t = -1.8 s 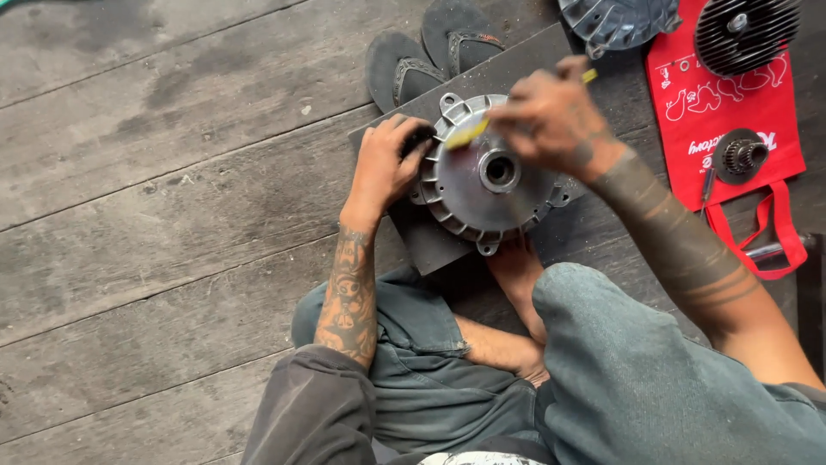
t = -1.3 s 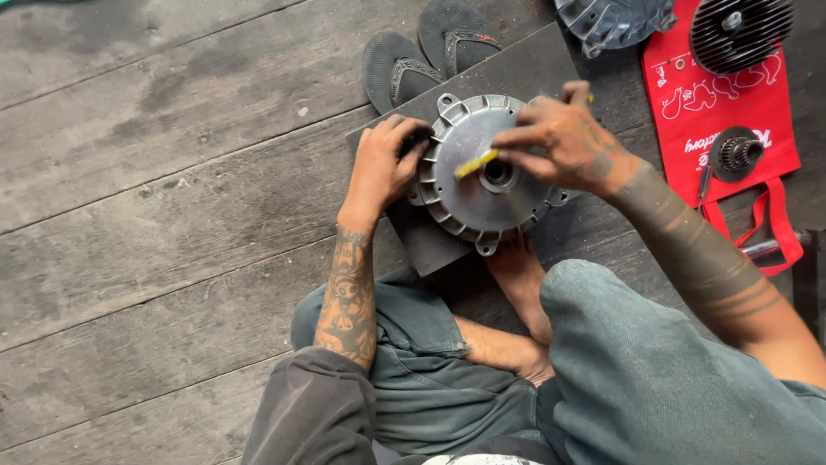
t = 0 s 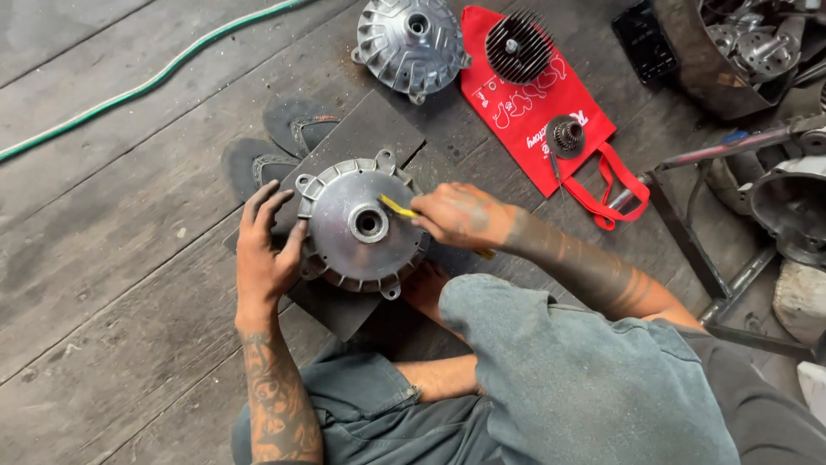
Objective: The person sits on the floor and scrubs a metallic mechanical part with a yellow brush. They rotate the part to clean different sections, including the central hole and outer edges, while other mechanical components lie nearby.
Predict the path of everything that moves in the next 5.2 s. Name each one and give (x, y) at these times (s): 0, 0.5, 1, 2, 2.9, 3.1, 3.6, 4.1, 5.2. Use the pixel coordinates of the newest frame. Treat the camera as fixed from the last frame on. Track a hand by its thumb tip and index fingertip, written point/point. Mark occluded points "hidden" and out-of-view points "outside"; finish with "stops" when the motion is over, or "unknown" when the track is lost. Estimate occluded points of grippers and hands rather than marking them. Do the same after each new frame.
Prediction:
yellow brush: (416, 217) (420, 191) (430, 192) (468, 160) (415, 165) (403, 172) (345, 193) (356, 223) (448, 192)
left hand: (303, 222)/(292, 192) (341, 219)/(316, 186) (342, 216)/(320, 191) (340, 217)/(319, 192) (336, 220)/(315, 185) (335, 220)/(309, 185) (283, 233)/(286, 204) (277, 230)/(276, 210) (319, 236)/(307, 214)
right hand: (415, 221)/(429, 221) (423, 198)/(432, 199) (431, 196)/(441, 199) (465, 165)/(462, 159) (409, 170)/(401, 165) (391, 188)/(386, 181) (337, 213)/(338, 207) (350, 243)/(345, 235) (443, 203)/(435, 193)

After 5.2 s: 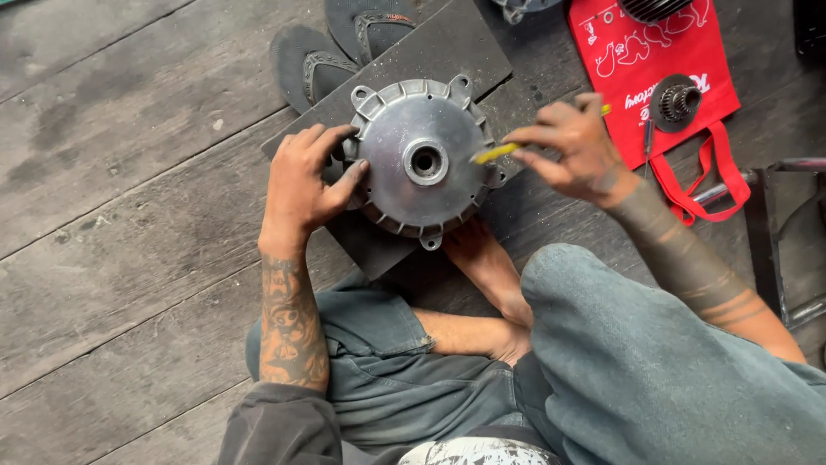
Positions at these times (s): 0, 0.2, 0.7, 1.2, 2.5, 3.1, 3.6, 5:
yellow brush: (523, 143) (551, 106) (492, 88) (419, 128) (437, 117) (463, 116) (457, 132) (503, 74)
left hand: (368, 164)/(359, 135) (371, 165)/(360, 136) (368, 165)/(352, 135) (335, 156)/(327, 129) (324, 151)/(317, 129) (326, 150)/(318, 128) (327, 148)/(320, 128) (333, 149)/(327, 128)
right hand: (514, 155)/(506, 141) (534, 117)/(535, 103) (466, 103)/(474, 95) (397, 154)/(406, 146) (412, 148)/(437, 144) (439, 139)/(450, 126) (424, 153)/(447, 147) (482, 85)/(493, 74)

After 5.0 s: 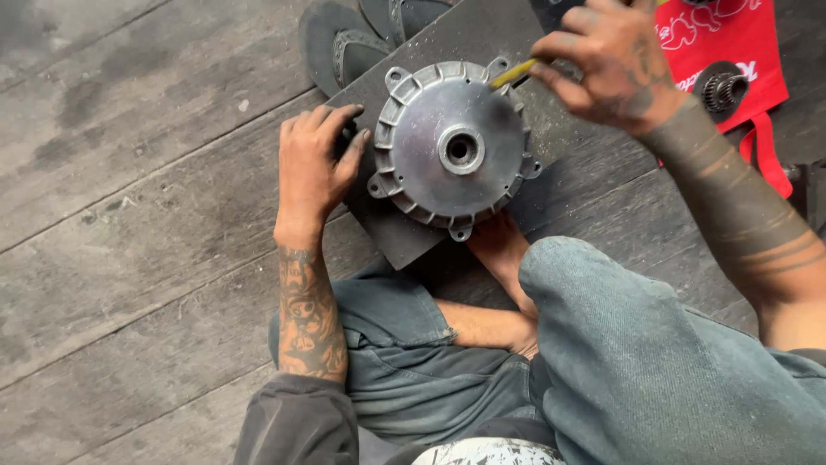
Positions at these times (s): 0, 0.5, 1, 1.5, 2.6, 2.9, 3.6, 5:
yellow brush: (549, 57) (463, 128) (481, 87) (447, 135) (543, 160) (534, 170) (550, 160) (517, 216)
right hand: (526, 69)/(538, 57) (434, 152)/(461, 144) (438, 102)/(469, 101) (434, 167)/(437, 156) (518, 178)/(530, 172) (512, 184)/(522, 177) (525, 167)/(553, 165) (516, 219)/(523, 220)

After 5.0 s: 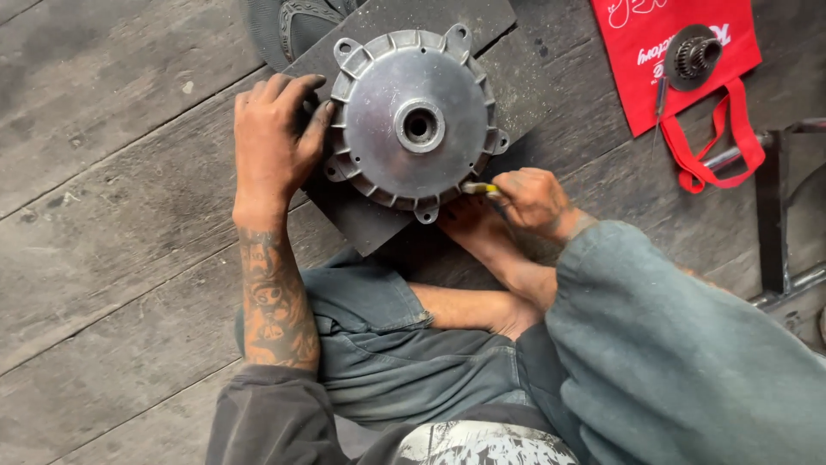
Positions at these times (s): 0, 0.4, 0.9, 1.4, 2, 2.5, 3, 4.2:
yellow brush: (493, 190) (512, 169) (565, 123) (550, 129) (563, 48) outside (400, 99) (527, 84)
left hand: (331, 107)/(322, 81) (332, 107)/(325, 80) (334, 110)/(324, 83) (332, 108)/(319, 80) (332, 106)/(319, 79) (331, 107)/(319, 81) (302, 106)/(312, 81) (321, 103)/(313, 78)
right hand: (492, 193)/(500, 194) (511, 174)/(520, 175) (564, 128)/(575, 135) (541, 120)/(562, 125) (555, 57)/(568, 50) (475, 7)/outside (365, 124)/(368, 107) (506, 89)/(509, 96)

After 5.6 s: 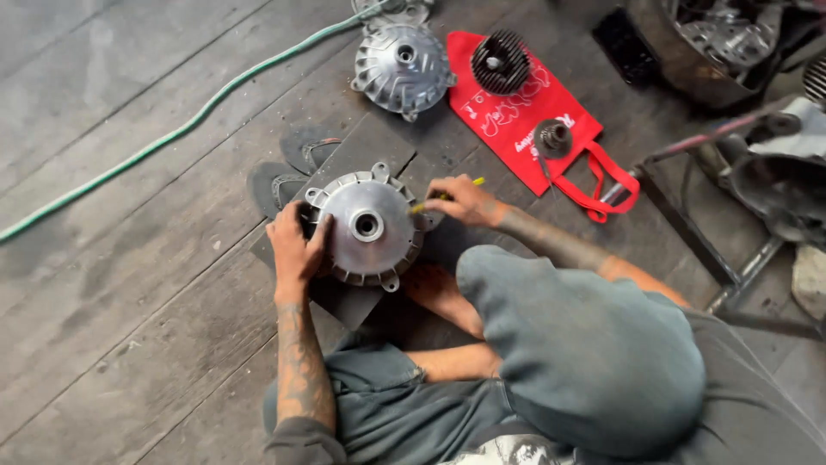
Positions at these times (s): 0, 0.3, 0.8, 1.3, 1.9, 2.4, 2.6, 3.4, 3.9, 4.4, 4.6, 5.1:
yellow brush: (443, 198) (545, 124) (670, 117) (535, 169) (468, 109) (490, 145) (450, 179) (386, 204) (398, 218) (422, 240) (385, 200) (418, 229)
left hand: (332, 221)/(312, 211) (322, 231)/(309, 218) (324, 245)/(305, 227) (332, 260)/(310, 252) (340, 263)/(311, 256) stops
right hand: (425, 203)/(432, 199) (520, 131)/(519, 127) (680, 139)/(681, 103) (543, 190)/(535, 149) (465, 116)/(464, 91) (476, 149)/(476, 141) (447, 179)/(446, 173) (407, 219)/(379, 198) (416, 228)/(383, 208) (435, 248)/(407, 229) (398, 208)/(371, 191) (434, 241)/(405, 220)

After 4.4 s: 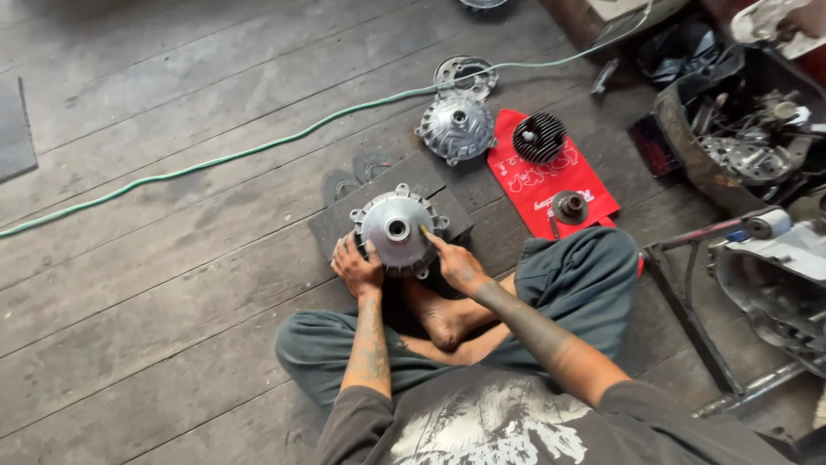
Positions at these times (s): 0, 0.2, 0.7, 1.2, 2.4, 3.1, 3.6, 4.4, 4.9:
yellow brush: (432, 242) (414, 205) (432, 233) (428, 230) (429, 202) (427, 225) (390, 218) (383, 216) (383, 230)
right hand: (440, 249)/(424, 231) (421, 213)/(406, 197) (441, 245)/(425, 225) (440, 243)/(421, 223) (439, 216)/(426, 195) (440, 237)/(424, 222) (405, 223)/(388, 217) (399, 221)/(381, 218) (403, 228)/(381, 225)

